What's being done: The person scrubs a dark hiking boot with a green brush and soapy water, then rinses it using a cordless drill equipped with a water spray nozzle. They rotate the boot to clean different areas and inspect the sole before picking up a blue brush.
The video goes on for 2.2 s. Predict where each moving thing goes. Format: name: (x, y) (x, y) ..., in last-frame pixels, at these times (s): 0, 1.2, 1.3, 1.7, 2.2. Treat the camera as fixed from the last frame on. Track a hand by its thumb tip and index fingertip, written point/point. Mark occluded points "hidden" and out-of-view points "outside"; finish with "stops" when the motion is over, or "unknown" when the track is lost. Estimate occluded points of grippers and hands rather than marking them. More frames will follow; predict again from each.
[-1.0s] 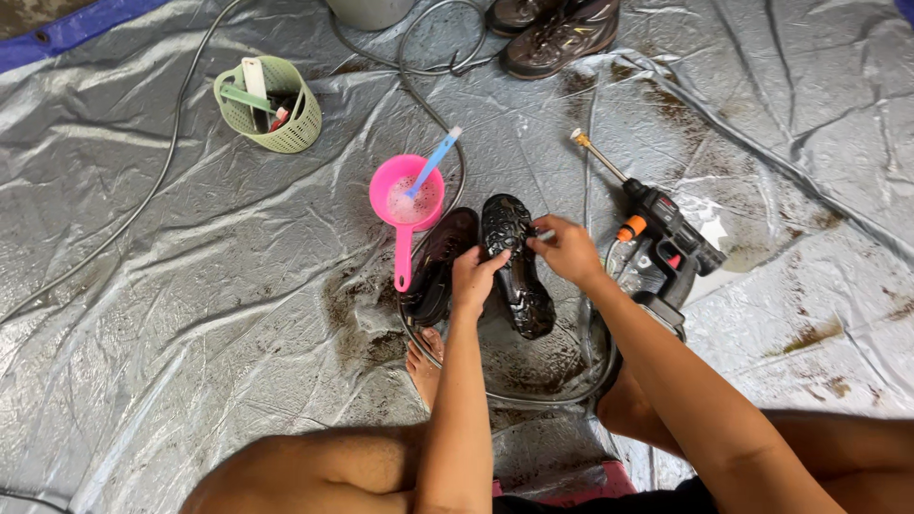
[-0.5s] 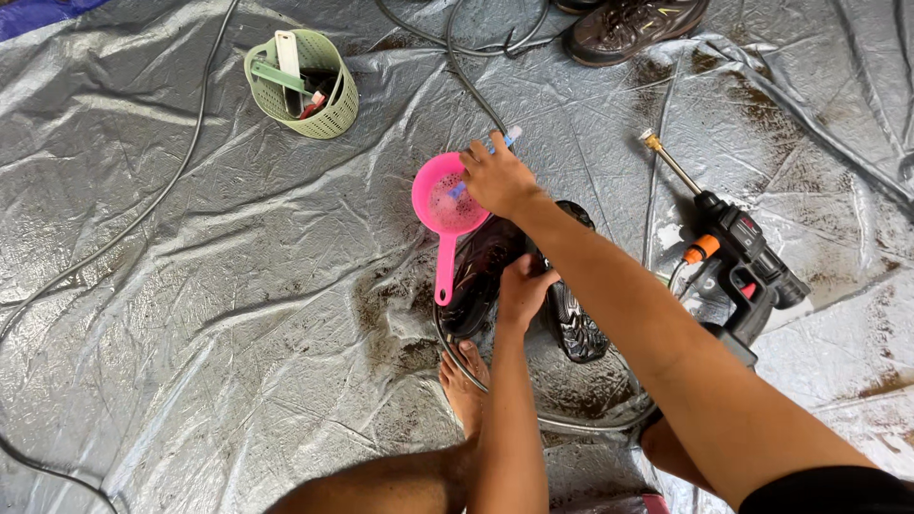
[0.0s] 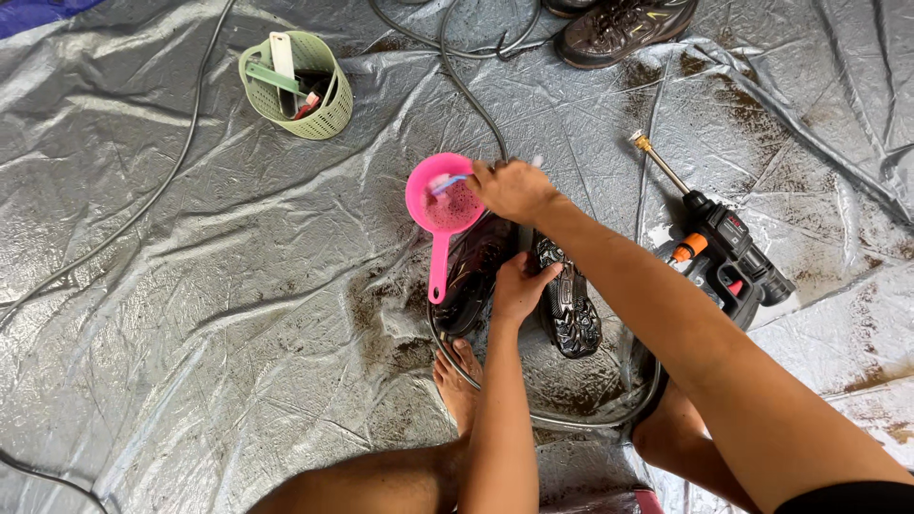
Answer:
dark hiking boot: (567, 293) (565, 291) (566, 291) (569, 277) (591, 273)
blue scrub brush: (471, 177) (504, 191) (518, 183) (623, 192) (690, 139)
left hand: (556, 265)/(543, 272) (558, 260)/(527, 234) (556, 262)/(521, 228) (567, 279)/(537, 220) (583, 285)/(560, 206)
right hand: (488, 184)/(485, 185) (535, 202)/(519, 193) (541, 201)/(531, 186) (640, 209)/(639, 197) (703, 165)/(705, 149)

